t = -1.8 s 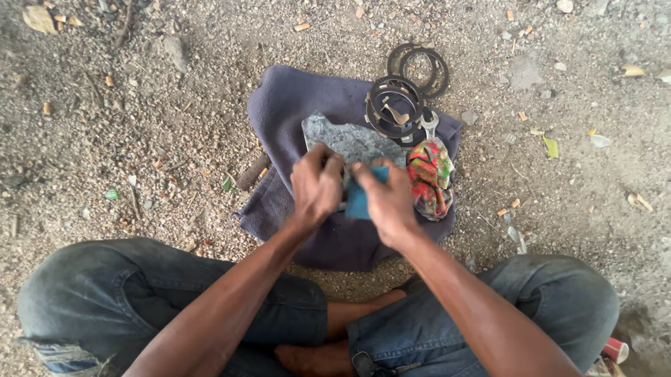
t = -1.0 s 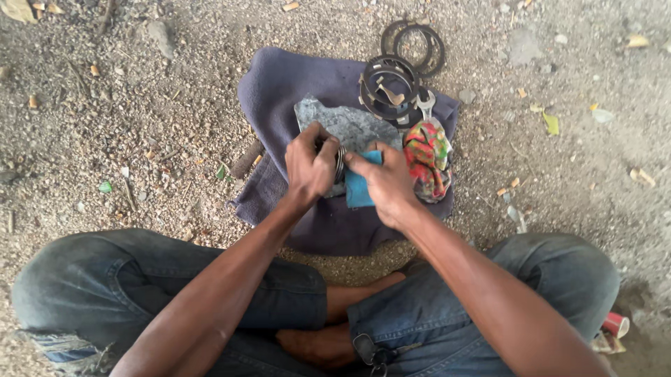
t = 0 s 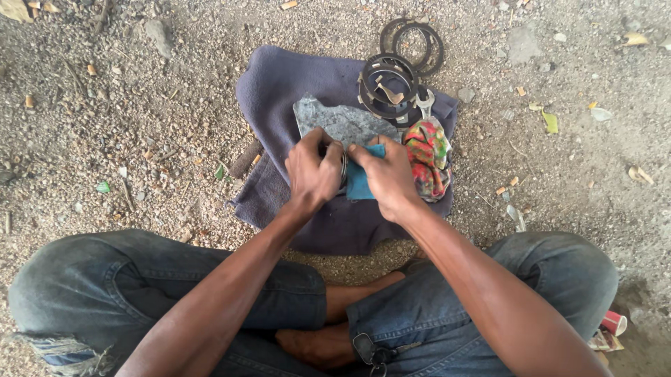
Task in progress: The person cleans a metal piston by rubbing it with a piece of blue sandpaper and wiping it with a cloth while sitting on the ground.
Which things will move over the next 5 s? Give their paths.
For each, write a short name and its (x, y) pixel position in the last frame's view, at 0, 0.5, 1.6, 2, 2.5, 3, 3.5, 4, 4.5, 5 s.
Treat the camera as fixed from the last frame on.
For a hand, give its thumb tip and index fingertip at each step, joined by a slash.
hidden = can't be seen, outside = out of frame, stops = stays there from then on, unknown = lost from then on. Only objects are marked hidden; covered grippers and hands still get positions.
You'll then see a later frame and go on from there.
metal piston: (340, 168) (343, 166) (329, 151) (332, 159) (333, 162) (332, 156) (331, 164) (326, 165) (332, 164) (331, 170)
blue sandpaper piece: (361, 173) (365, 163) (355, 154) (353, 160) (350, 163) (350, 165) (348, 167) (343, 169) (349, 167) (350, 168)
left hand: (335, 143)/(330, 149) (338, 140)/(338, 142) (311, 120)/(317, 139) (321, 125)/(315, 150) (321, 134)/(320, 154) (322, 131)/(319, 147) (325, 129)/(318, 145) (322, 131)/(316, 148) (324, 140)/(322, 145) (331, 153)/(324, 154)
right hand: (352, 149)/(358, 155) (357, 139)/(365, 147) (346, 126)/(351, 138) (346, 130)/(349, 144) (343, 135)/(355, 154) (348, 134)/(361, 150) (349, 135)/(359, 146) (345, 134)/(360, 146) (349, 135)/(362, 149) (348, 138)/(361, 138)

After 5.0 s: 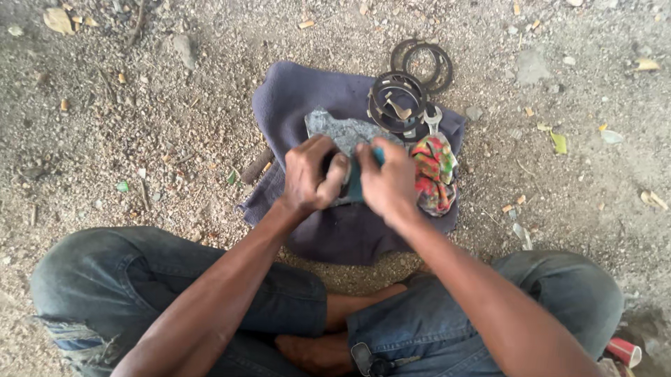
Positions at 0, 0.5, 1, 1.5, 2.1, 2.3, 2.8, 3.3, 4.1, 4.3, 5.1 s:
blue sandpaper piece: (361, 173) (366, 164) (366, 154) (362, 156) (366, 156) (371, 150) (365, 161) (356, 167) (356, 166) (351, 176) (375, 160)
left hand: (342, 156)/(335, 157) (338, 146)/(330, 147) (344, 148)/(334, 154) (339, 137)/(333, 158) (346, 130)/(335, 152) (348, 130)/(340, 150) (340, 139)/(344, 140) (343, 148)/(343, 143) (339, 146)/(341, 141) (338, 145)/(341, 140) (341, 154)/(344, 135)
right hand: (359, 143)/(372, 144) (368, 136)/(377, 150) (365, 130)/(373, 140) (359, 128)/(371, 142) (368, 124)/(379, 140) (374, 124)/(384, 138) (369, 134)/(376, 143) (370, 138)/(376, 147) (362, 144)/(369, 147) (363, 147)/(372, 153) (373, 144)/(381, 151)

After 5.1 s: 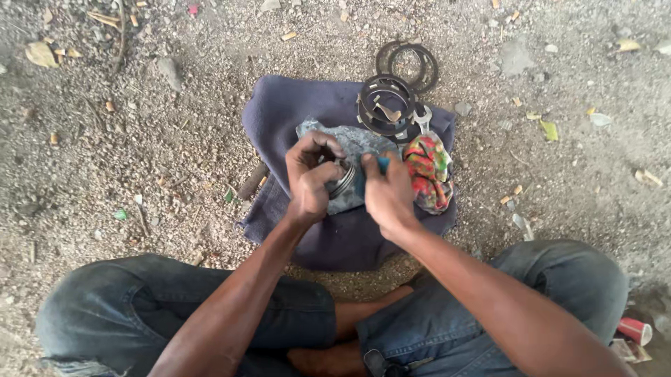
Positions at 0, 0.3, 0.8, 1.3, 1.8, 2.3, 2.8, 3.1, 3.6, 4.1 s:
metal piston: (339, 178) (342, 173) (344, 176) (337, 168) (330, 153) (331, 150) (319, 151) (322, 148) (321, 147) (335, 155)
blue sandpaper piece: (369, 173) (365, 181) (375, 168) (374, 161) (383, 131) (384, 130) (380, 128) (391, 121) (345, 142) (355, 151)
left hand: (335, 171)/(335, 152) (336, 166)/(339, 149) (340, 171)/(343, 154) (333, 160)/(341, 143) (315, 128)/(338, 131) (308, 117)/(347, 132) (298, 125)/(329, 127) (312, 124)/(337, 132) (315, 122)/(331, 129) (331, 129)/(345, 134)
right hand: (366, 157)/(375, 162) (370, 155)/(371, 169) (365, 154)/(366, 160) (373, 148)/(378, 140) (369, 128)/(375, 128) (380, 127)/(383, 116) (368, 136)/(365, 121) (384, 128)/(374, 116) (342, 156)/(333, 140) (350, 158)/(338, 143)

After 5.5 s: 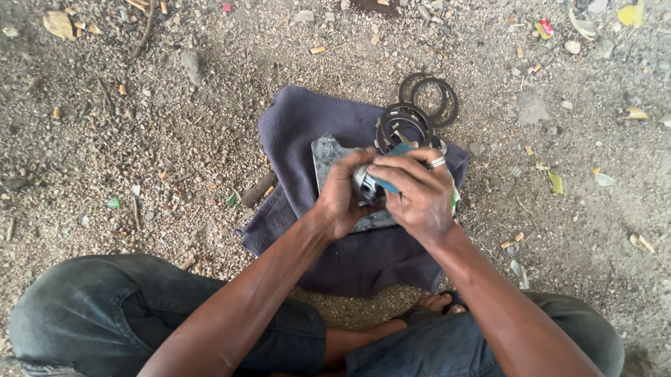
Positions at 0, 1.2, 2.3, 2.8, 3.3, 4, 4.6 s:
metal piston: (366, 183) (346, 168) (354, 171) (354, 170) (355, 174) (354, 170) (348, 165)
blue sandpaper piece: (390, 171) (402, 156) (383, 169) (377, 169) (379, 173) (379, 174) (399, 152)
left hand: (364, 154)/(379, 159) (372, 180)/(333, 158) (374, 188)/(346, 153) (369, 187)/(344, 151) (373, 192)/(347, 154) (372, 187)/(346, 150) (362, 183)/(356, 146)
right hand: (380, 172)/(374, 170) (387, 160)/(386, 145) (387, 182)/(368, 165) (389, 186)/(366, 164) (385, 188)/(372, 161) (388, 192)/(369, 165) (391, 164)/(381, 142)

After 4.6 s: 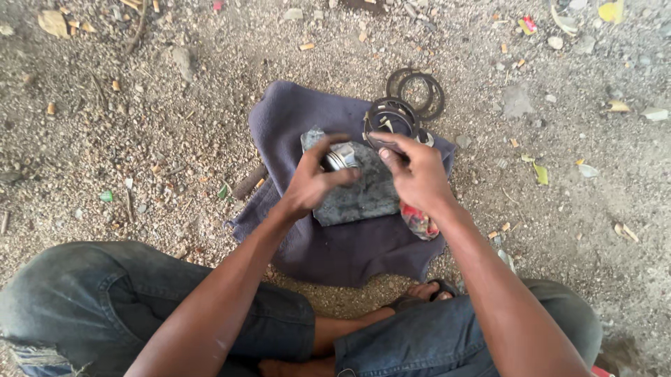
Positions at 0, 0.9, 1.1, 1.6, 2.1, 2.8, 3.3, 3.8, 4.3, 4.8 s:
metal piston: (340, 160) (331, 173) (333, 170) (339, 169) (339, 170) (337, 170) (338, 172) (337, 173) (339, 171) (343, 170)
blue sandpaper piece: (388, 147) (347, 164) (346, 169) (354, 165) (361, 159) (354, 172) (366, 154) (357, 166) (355, 178) (362, 161)
left hand: (353, 176)/(348, 143) (325, 150)/(340, 151) (332, 151)/(344, 149) (337, 152)/(343, 153) stops
right hand: (381, 158)/(371, 138) (369, 174)/(342, 163) (368, 177)/(344, 167) (382, 167)/(354, 160) (378, 178)/(350, 168) (374, 164)/(350, 168) (372, 166)/(351, 164) (371, 170)/(351, 169) (377, 174)/(355, 165) (378, 178)/(355, 172)

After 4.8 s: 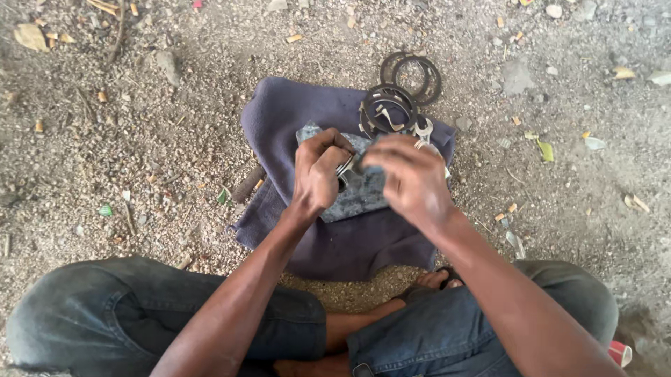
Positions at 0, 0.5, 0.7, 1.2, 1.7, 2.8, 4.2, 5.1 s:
blue sandpaper piece: (368, 159) (360, 180) (359, 180) (376, 154) (408, 147) (358, 163) (363, 161) (371, 165)
right hand: (385, 176)/(361, 172) (383, 175)/(360, 173) (386, 181)/(363, 175) (387, 171)/(362, 169) (414, 146)/(391, 135) (348, 183)/(343, 151) (357, 174)/(345, 157) (382, 174)/(353, 173)

